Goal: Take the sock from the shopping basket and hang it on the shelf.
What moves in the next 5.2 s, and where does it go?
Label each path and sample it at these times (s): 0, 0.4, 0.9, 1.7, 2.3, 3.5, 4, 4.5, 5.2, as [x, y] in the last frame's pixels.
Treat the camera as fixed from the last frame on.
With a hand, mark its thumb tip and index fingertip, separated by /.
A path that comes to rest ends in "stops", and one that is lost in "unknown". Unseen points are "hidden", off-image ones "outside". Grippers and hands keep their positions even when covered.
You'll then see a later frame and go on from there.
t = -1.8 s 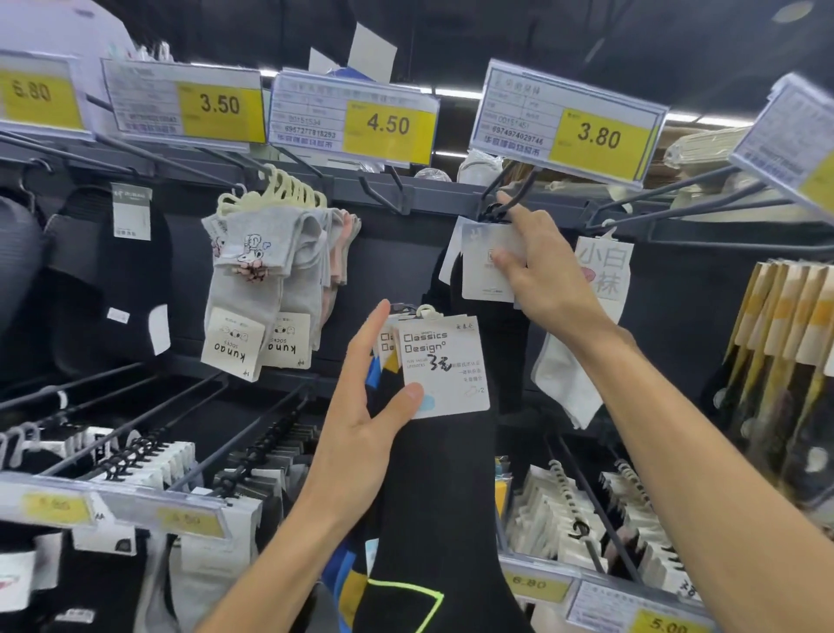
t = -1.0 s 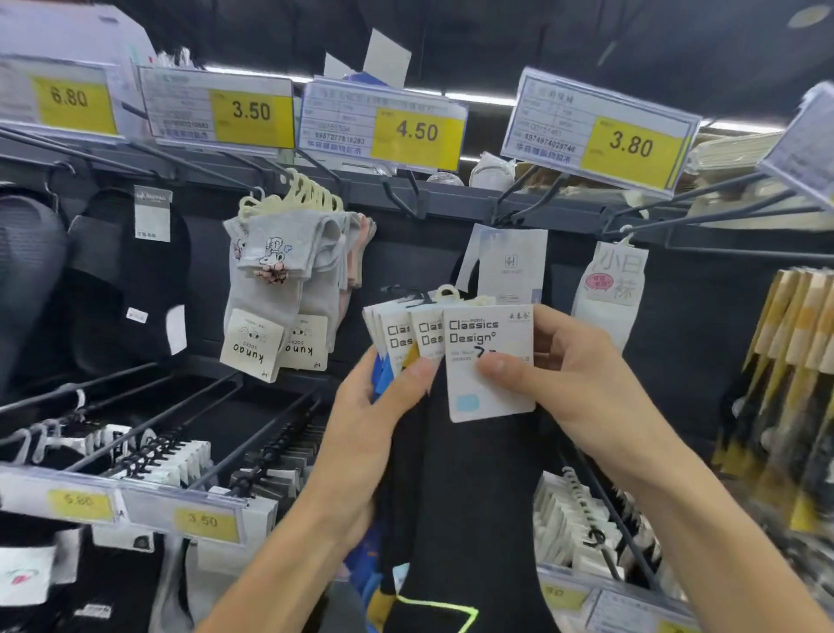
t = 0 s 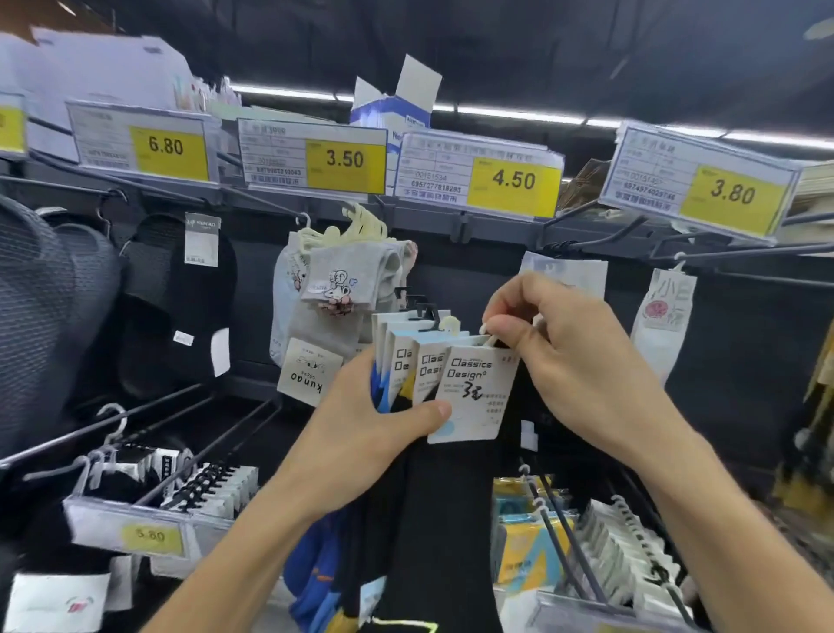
black socks with neon green stripe: [450, 509] [455, 506] [469, 496] [469, 345] [451, 351] hidden hidden hidden hidden
navy socks: [378, 522] [384, 507] [396, 493] [374, 487] [376, 489] [457, 352] [454, 352] hidden hidden
bright blue socks with orange trim: [317, 561] [319, 554] [331, 542] [286, 547] [295, 551] [358, 487] [369, 489] [435, 423] [451, 358]
left hand: [451, 405]/[453, 354] [448, 402]/[456, 356] [468, 388]/[476, 348] [418, 382]/[421, 363] [400, 389]/[416, 364] [370, 348]/[384, 339] [402, 349]/[417, 342] [428, 360]/[440, 350] [422, 453]/[432, 433]
right hand: [486, 318]/[485, 330] [477, 334]/[474, 329] [482, 318]/[481, 318] [457, 227]/[462, 223] [448, 299]/[454, 273] [482, 251]/[484, 237] [465, 285]/[476, 242] [497, 297]/[499, 254] [486, 331]/[501, 277]

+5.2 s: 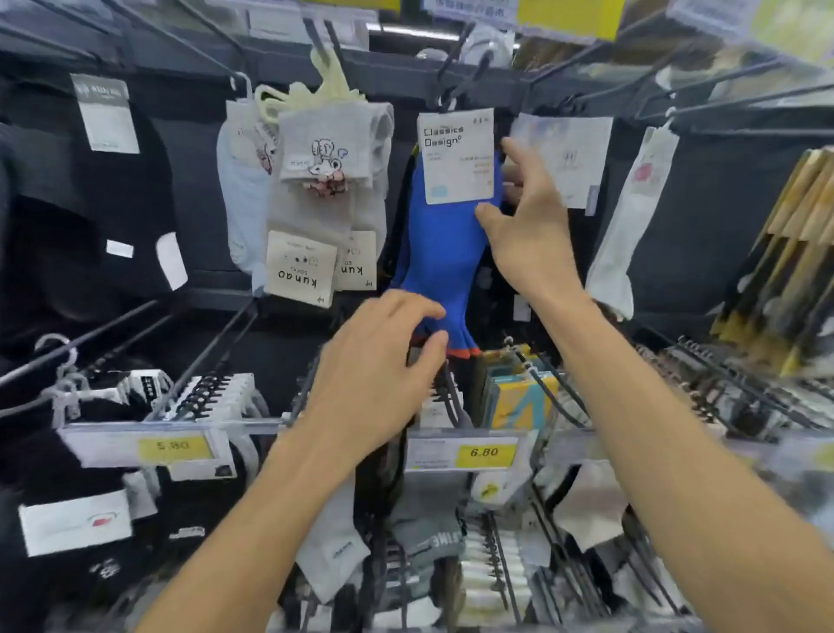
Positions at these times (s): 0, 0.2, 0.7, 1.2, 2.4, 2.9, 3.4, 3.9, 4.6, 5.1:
left hand: [439, 331]/[442, 312] [555, 353]/[550, 346] outside unknown
right hand: [484, 204]/[497, 141] [576, 336]/[571, 281] outside unknown

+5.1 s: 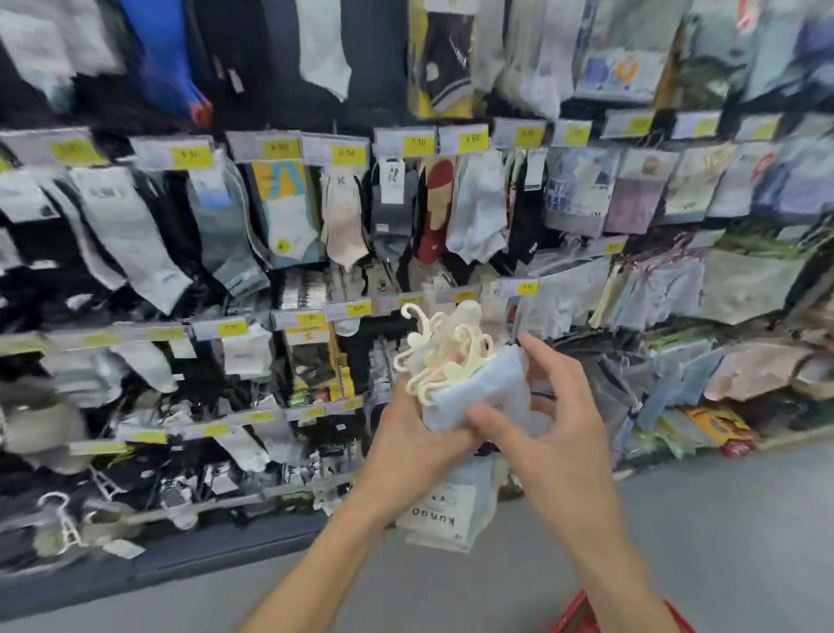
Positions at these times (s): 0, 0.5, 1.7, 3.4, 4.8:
light blue cartoon socks: [469, 437] [335, 453] [410, 358] [384, 289] [384, 289]
cream children's socks: [456, 368] [218, 365] [395, 255] [371, 275] [418, 297]
pink children's socks: [450, 346] [258, 330] [382, 287] [354, 311] [367, 327]
left hand: [493, 427]/[469, 361] [296, 417]/[307, 350] [397, 309]/[396, 310] [368, 325]/[364, 319] [366, 322]/[366, 313]
right hand: [470, 411]/[517, 335] [336, 396]/[369, 363] [425, 317]/[424, 305] [403, 328]/[404, 315] [432, 328]/[427, 326]

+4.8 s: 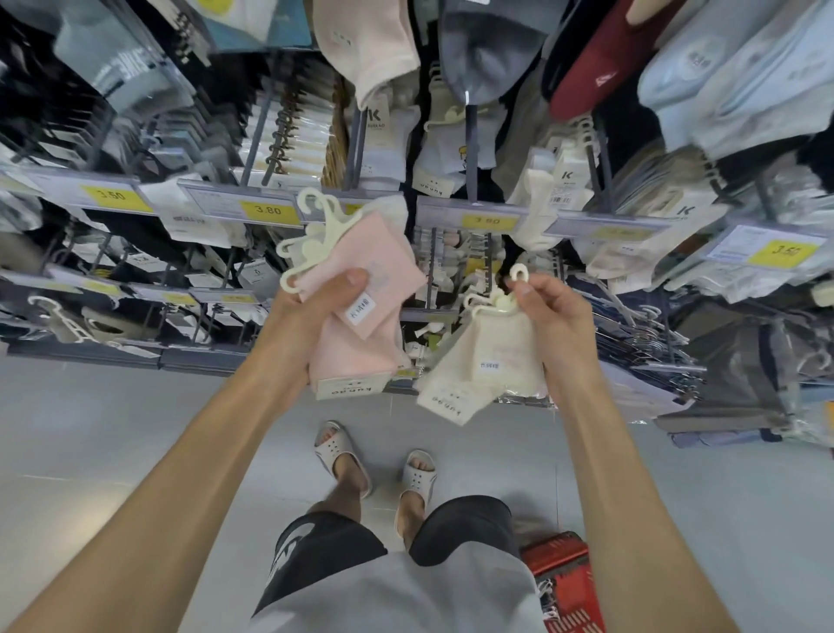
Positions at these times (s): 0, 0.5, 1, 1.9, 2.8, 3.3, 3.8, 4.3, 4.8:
cream children's socks: [489, 355] [459, 228] [440, 147] [440, 147] [440, 147] hidden hidden hidden hidden
pink children's socks: [358, 300] [368, 331] [362, 325] [423, 342] [444, 188] [449, 179] hidden hidden hidden
left hand: [362, 278]/[368, 256] [375, 319]/[381, 294] [376, 317]/[380, 302] [394, 283]/[432, 284] [402, 255]/[419, 233] [429, 313]/[447, 308] [497, 613]/[480, 615] outside [542, 607]/[545, 581]

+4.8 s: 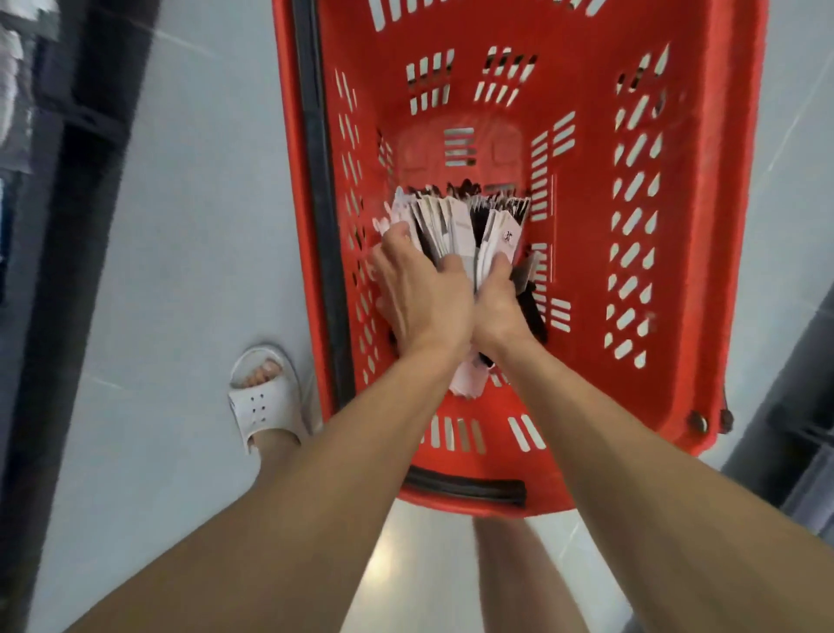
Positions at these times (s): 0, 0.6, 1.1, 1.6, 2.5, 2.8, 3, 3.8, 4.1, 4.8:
white Kunao socks: [493, 261] [523, 251] [532, 242] [602, 187] hidden hidden hidden hidden hidden hidden
bunch of white ankle socks: [407, 228] [449, 242] [466, 251] [497, 146] hidden hidden hidden hidden hidden hidden
left hand: [444, 254]/[403, 220] [452, 286]/[400, 246] [492, 301]/[458, 273] [577, 323]/[573, 244] unknown
right hand: [434, 286]/[494, 255] [487, 294]/[501, 265] [473, 270]/[507, 265] [549, 245]/[603, 137] unknown

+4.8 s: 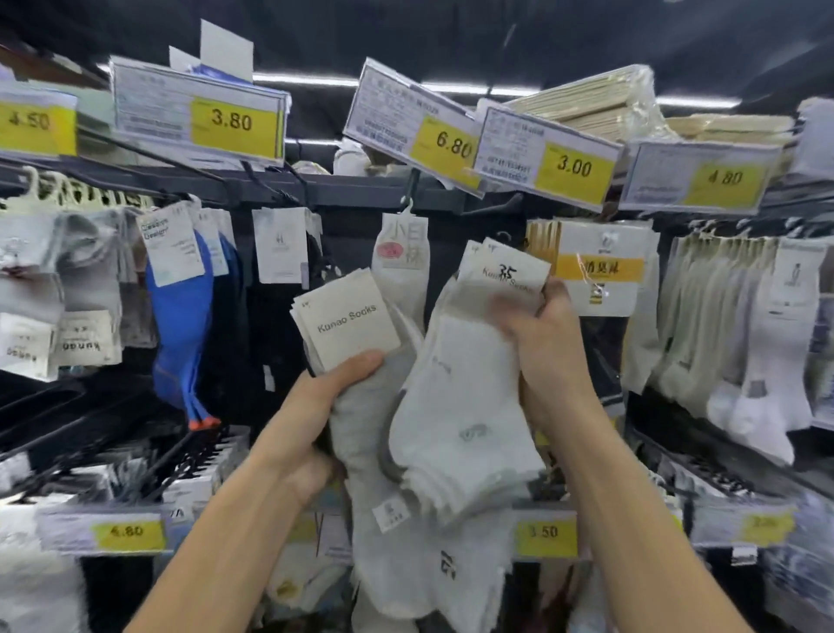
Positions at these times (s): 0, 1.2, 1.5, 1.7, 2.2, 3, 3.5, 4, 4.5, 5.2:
white Kunao socks: [467, 385] [467, 254] [467, 254] [467, 254] hidden hidden hidden hidden hidden hidden
light grey Kunao socks: [391, 483] [384, 442] [398, 439] [400, 443] [458, 390] [471, 331] [445, 259] [445, 259] [445, 259] hidden
beige and dark grey Kunao socks: hidden hidden [349, 444] [347, 440] [372, 435] [395, 440] [412, 433] [455, 395] [484, 337] [471, 275]
black Kunao socks: hidden hidden hidden hidden hidden hidden hidden [371, 398] [392, 433] [404, 423]
bunch of white ankle socks: hidden [472, 454] [486, 481] [486, 488] [480, 470] [473, 444] [481, 453] [506, 451] [463, 455] [466, 454]
left hand: [380, 365]/[388, 356] [400, 354]/[400, 331] [387, 319]/[414, 311] [379, 312]/[407, 309] [368, 336]/[380, 325] [379, 345]/[390, 333] [354, 324]/[400, 328] [376, 340]/[387, 326] [377, 346]/[381, 328] [385, 339]/[406, 317]
right hand: [493, 299]/[507, 270] [442, 285]/[450, 258] [418, 322]/[430, 292] [428, 325]/[438, 292] [504, 270]/[517, 250] [487, 267]/[520, 215] [432, 326]/[444, 302] [501, 298]/[514, 278] [499, 260]/[518, 220] [425, 327]/[438, 311]

